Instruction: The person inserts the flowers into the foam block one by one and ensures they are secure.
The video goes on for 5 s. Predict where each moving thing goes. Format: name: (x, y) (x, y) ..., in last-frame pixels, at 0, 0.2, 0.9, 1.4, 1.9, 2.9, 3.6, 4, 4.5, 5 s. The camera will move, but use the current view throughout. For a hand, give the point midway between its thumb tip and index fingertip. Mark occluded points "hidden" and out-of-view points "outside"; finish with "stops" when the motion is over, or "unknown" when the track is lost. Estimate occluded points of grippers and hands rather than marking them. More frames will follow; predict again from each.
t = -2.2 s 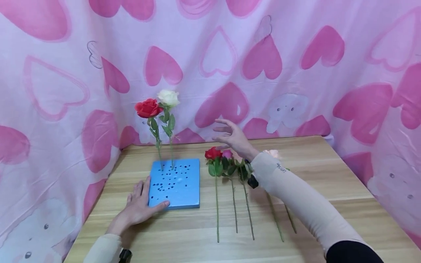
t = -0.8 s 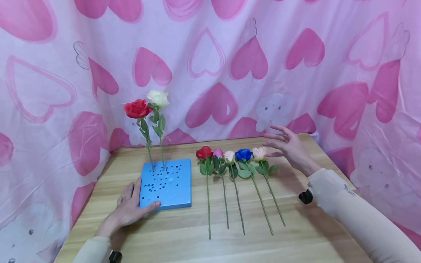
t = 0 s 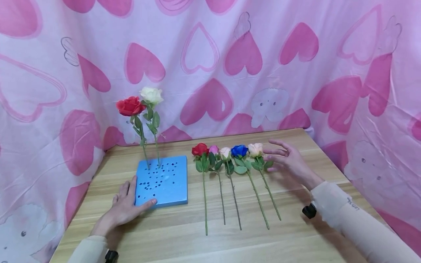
large peach rose: (262, 175) (262, 175) (262, 175) (266, 174) (266, 175) (268, 162) (251, 134) (236, 127) (217, 122) (211, 123)
right hand: (271, 149) (271, 153) (267, 167) (265, 172) (265, 173) (268, 161) (252, 136) (235, 129) (216, 122) (209, 122)

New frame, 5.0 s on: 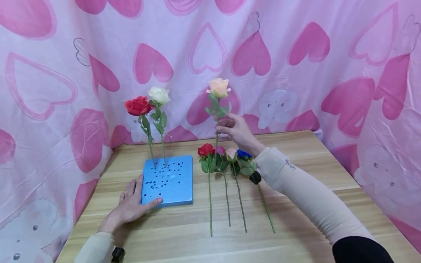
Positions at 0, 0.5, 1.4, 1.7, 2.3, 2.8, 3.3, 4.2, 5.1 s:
large peach rose: (218, 124) (209, 125) (187, 125) (182, 126) (179, 127) stops
right hand: (216, 123) (207, 125) (185, 129) (181, 130) (177, 131) (176, 133) (176, 134) (178, 137) (195, 132)

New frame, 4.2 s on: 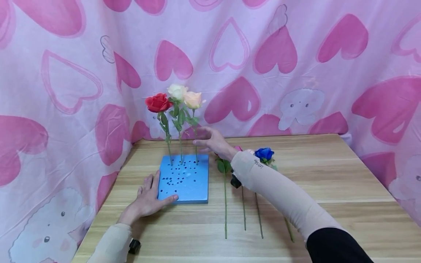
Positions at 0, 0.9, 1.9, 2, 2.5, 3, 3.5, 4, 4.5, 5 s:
right hand: (196, 135) (213, 132) (264, 130) (268, 133) (279, 152) (280, 169) (281, 175) (277, 182) stops

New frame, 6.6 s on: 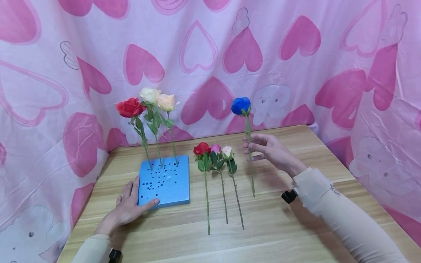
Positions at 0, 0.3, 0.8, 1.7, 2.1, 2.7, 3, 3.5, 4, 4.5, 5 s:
blue rose: (249, 141) (247, 135) (238, 128) (202, 124) (186, 124) (168, 128) (159, 128) (149, 131) (143, 132) (143, 135) (143, 137)
right hand: (247, 143) (245, 138) (236, 133) (200, 131) (183, 132) (165, 136) (157, 139) (145, 141) (140, 141) (141, 146) (140, 151)

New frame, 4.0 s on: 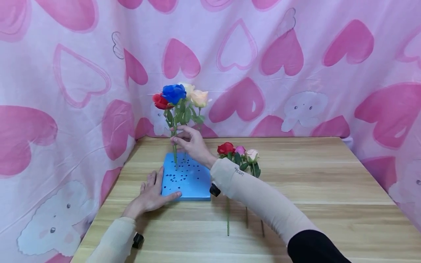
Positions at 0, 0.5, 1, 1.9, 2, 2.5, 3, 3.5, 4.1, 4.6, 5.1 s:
right hand: (172, 135) (171, 139) (170, 144) (176, 143) (178, 143) (192, 141) (218, 138) (242, 138) (256, 150) (259, 167) (257, 178)

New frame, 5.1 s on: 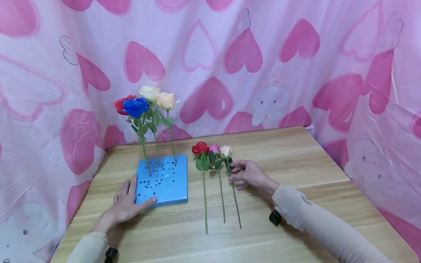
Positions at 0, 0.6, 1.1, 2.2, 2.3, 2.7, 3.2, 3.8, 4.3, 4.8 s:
small pale pink rose: (232, 181) (233, 180) (233, 173) (208, 142) (205, 141) (190, 138) (172, 135) (159, 135) (155, 136) (154, 137)
right hand: (230, 174) (230, 177) (234, 168) (207, 138) (204, 137) (188, 135) (171, 133) (158, 132) (154, 134) (153, 136)

